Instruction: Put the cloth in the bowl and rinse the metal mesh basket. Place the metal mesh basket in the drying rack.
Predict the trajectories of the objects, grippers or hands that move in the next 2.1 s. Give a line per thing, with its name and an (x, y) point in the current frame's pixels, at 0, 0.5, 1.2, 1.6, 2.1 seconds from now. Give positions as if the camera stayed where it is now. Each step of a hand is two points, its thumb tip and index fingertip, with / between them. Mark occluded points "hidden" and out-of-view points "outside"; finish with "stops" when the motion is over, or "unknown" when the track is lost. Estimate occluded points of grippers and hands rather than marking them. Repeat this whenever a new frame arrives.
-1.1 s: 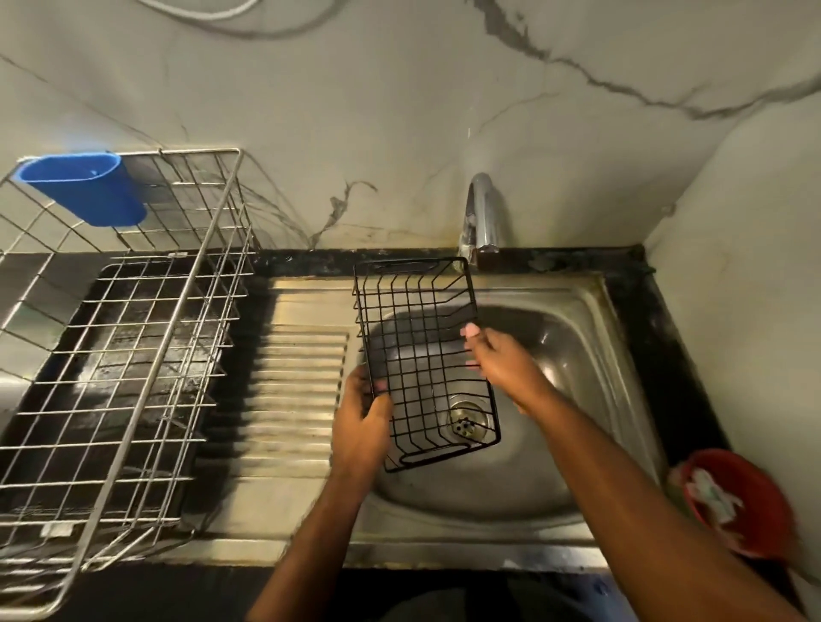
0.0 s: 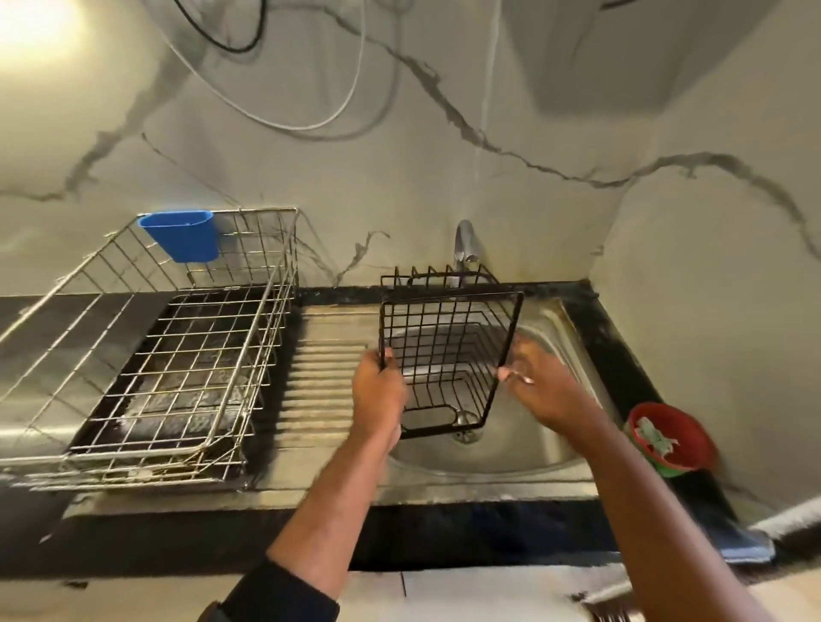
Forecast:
black wire mesh basket: (446, 353) (420, 292) (145, 235) (130, 253) (196, 300)
left hand: (388, 351)/(395, 347) (404, 351)/(362, 321) outside/(25, 245) (56, 249)/(71, 265) (145, 296)/(147, 292)
right hand: (501, 367)/(497, 335) (487, 218)/(479, 281) (185, 190)/(236, 213) (185, 250)/(192, 256) (250, 292)/(256, 292)

